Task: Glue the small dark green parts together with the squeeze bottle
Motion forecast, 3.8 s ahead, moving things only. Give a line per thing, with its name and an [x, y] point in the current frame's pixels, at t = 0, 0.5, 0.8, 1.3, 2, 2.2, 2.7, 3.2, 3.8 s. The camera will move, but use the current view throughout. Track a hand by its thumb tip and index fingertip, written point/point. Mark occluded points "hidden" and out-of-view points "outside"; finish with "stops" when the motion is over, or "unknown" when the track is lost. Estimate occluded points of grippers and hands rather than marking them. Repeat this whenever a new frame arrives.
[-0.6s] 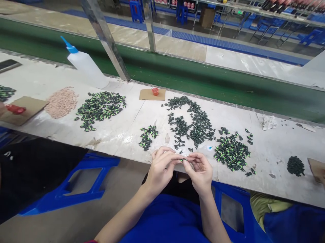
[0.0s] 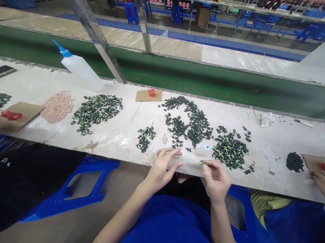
small clear squeeze bottle with blue tip: [204, 148] [204, 148] [204, 152] [202, 157] [184, 153] [184, 154] [184, 153] [184, 153] [192, 153]
small dark green part with lime spot: hidden hidden [160, 134] [167, 148] [167, 154] stops
left hand: [177, 159]/[180, 150] [151, 134]/[157, 133] [158, 134]/[160, 134] [165, 148]/[167, 149] [164, 154]/[167, 153] stops
right hand: [206, 164]/[206, 163] [204, 155]/[212, 146] [198, 152]/[204, 150] [202, 158]/[202, 155] [183, 152]/[185, 156] [183, 152]/[184, 156] [184, 152]/[185, 157] [184, 152]/[185, 157] [194, 152]/[193, 154]

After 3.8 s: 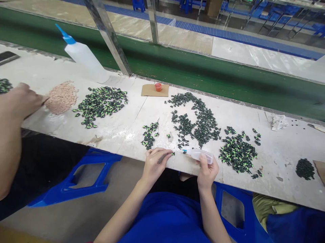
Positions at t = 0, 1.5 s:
small clear squeeze bottle with blue tip: [200, 155] [212, 150]
right hand: [201, 154]/[200, 156] [181, 155]/[179, 156]

